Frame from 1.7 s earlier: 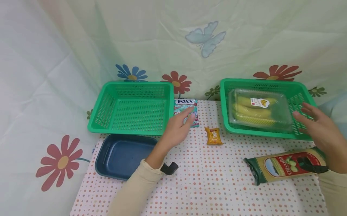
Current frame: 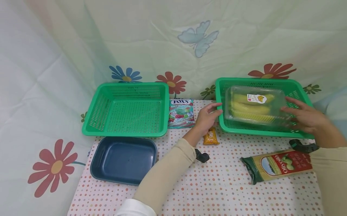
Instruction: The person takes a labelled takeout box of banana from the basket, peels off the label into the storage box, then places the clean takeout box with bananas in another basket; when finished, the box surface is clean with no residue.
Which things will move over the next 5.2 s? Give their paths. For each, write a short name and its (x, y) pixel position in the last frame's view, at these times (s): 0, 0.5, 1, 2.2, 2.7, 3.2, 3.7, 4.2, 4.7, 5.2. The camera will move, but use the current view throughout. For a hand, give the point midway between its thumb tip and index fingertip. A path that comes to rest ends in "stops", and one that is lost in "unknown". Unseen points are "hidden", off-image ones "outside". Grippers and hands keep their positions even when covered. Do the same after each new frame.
clear plastic takeout box of bananas: (256, 107) (274, 101) (271, 112) (232, 174) (211, 173) (199, 169) (193, 166) stops
white banana label sticker: (257, 98) (276, 90) (272, 102) (229, 164) (208, 164) (195, 162) (190, 160) stops
left hand: (230, 106) (230, 104) (230, 104) (228, 104) (228, 104) (229, 104) (229, 104) (229, 104) (222, 106) (183, 129)
right hand: (292, 101) (314, 97) (313, 107) (270, 152) (244, 158) (230, 156) (225, 154) (225, 155) (226, 147) (214, 145)

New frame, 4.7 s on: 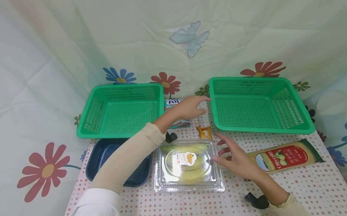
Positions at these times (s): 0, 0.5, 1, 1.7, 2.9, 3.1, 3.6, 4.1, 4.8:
left hand: (215, 105) (177, 128) (176, 146) (176, 150) (177, 148) (177, 148) (178, 148) (175, 145) (174, 145)
right hand: (220, 145) (209, 143) (191, 154) (186, 155) (184, 156) (184, 156) (183, 156) stops

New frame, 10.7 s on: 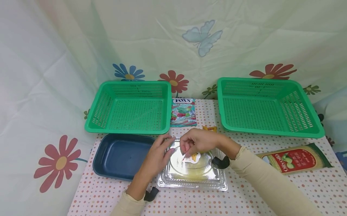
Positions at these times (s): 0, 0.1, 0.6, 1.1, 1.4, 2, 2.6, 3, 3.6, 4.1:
white banana label sticker: (192, 158) (192, 158) (194, 158) (195, 157) (195, 157) (196, 156) (196, 153) (196, 153) (199, 149) (190, 146)
right hand: (193, 156) (193, 155) (197, 155) (199, 153) (200, 152) (201, 149) (202, 145) (202, 144) (200, 140) (192, 140)

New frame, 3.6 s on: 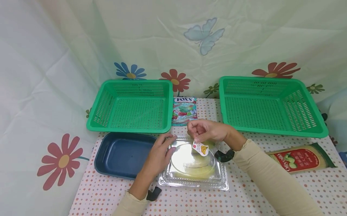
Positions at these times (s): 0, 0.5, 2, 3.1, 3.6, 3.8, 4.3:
white banana label sticker: (201, 148) (191, 145) (148, 144) (129, 152) (126, 154) (129, 154) (127, 159)
left hand: (183, 142) (183, 141) (110, 136) (111, 145) stops
right hand: (202, 139) (193, 139) (152, 137) (134, 149) (132, 151) (135, 153) (133, 157)

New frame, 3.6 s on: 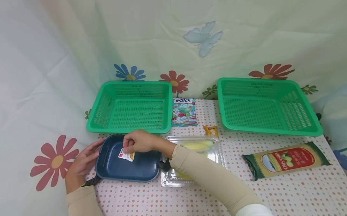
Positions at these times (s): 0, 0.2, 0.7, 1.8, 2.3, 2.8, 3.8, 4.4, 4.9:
white banana label sticker: (126, 155) (129, 155) (127, 160) (121, 163) (122, 164) (122, 164) (123, 162) stops
left hand: (109, 147) (109, 148) (109, 148) (109, 147) (109, 147) (109, 147) (109, 147) (97, 150) (131, 146)
right hand: (133, 151) (136, 153) (133, 158) (128, 159) (127, 160) (127, 160) (139, 162) (209, 146) (237, 148)

